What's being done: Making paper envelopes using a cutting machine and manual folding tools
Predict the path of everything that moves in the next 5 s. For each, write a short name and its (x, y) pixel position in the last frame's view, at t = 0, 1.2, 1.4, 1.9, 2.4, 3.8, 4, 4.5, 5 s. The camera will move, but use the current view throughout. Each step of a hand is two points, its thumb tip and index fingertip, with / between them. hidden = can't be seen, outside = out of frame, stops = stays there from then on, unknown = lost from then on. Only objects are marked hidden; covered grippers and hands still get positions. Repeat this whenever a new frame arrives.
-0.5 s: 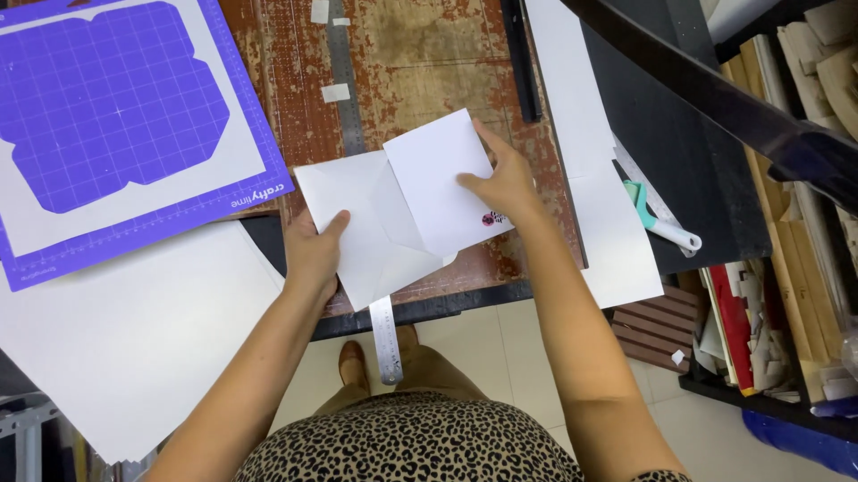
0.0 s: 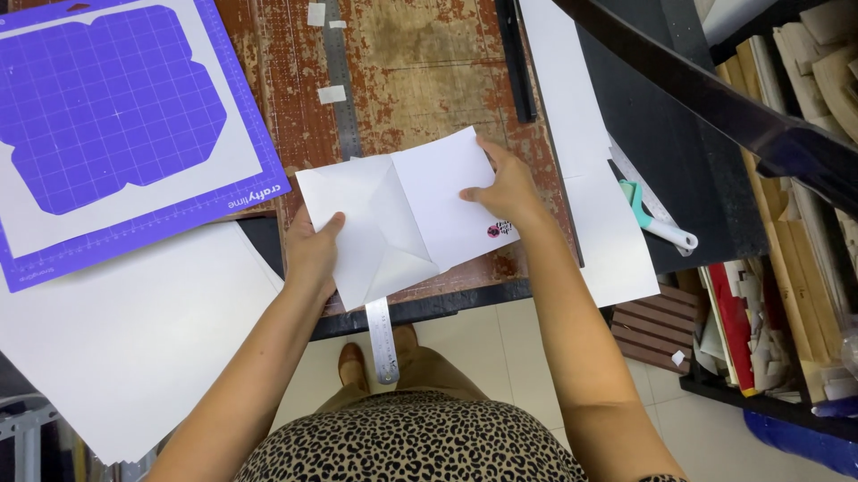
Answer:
white paper envelope: (366, 230) (361, 231) (358, 230) (365, 221) (378, 218) (386, 217) (379, 213) (385, 211) (385, 222)
white card with red logo: (453, 199) (449, 204) (452, 201) (447, 200) (437, 207) (420, 210) (416, 207) (419, 206) hidden
left hand: (343, 213)/(329, 200) (347, 220)/(310, 197) (349, 222)/(309, 194) (355, 213)/(329, 188) (365, 208)/(337, 179) (375, 207)/(348, 176) (369, 210)/(339, 176) (368, 208)/(337, 179) (390, 218)/(348, 191)
right hand: (464, 194)/(481, 140) (467, 196)/(479, 149) (472, 195)/(475, 162) (471, 197)/(473, 166) (459, 211)/(464, 169) (442, 217)/(445, 184) (484, 189)/(476, 189) (480, 202)/(466, 189) (412, 231)/(418, 227)

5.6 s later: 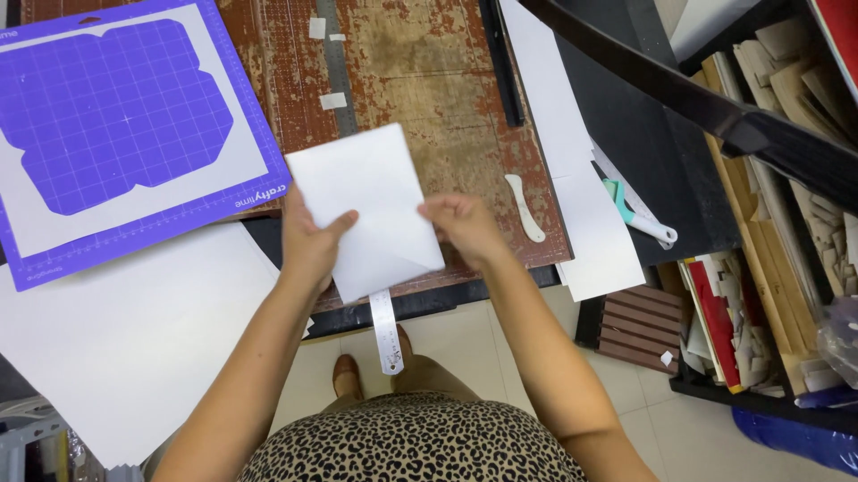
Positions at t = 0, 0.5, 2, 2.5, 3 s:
white paper envelope: (366, 212) (355, 196) outside hidden hidden
left hand: (356, 214)/(315, 177) (325, 192)/(312, 171) outside unknown
right hand: (417, 205)/(415, 206) (430, 237)/(427, 234) (90, 463)/(85, 455) outside (211, 323)/(204, 314)

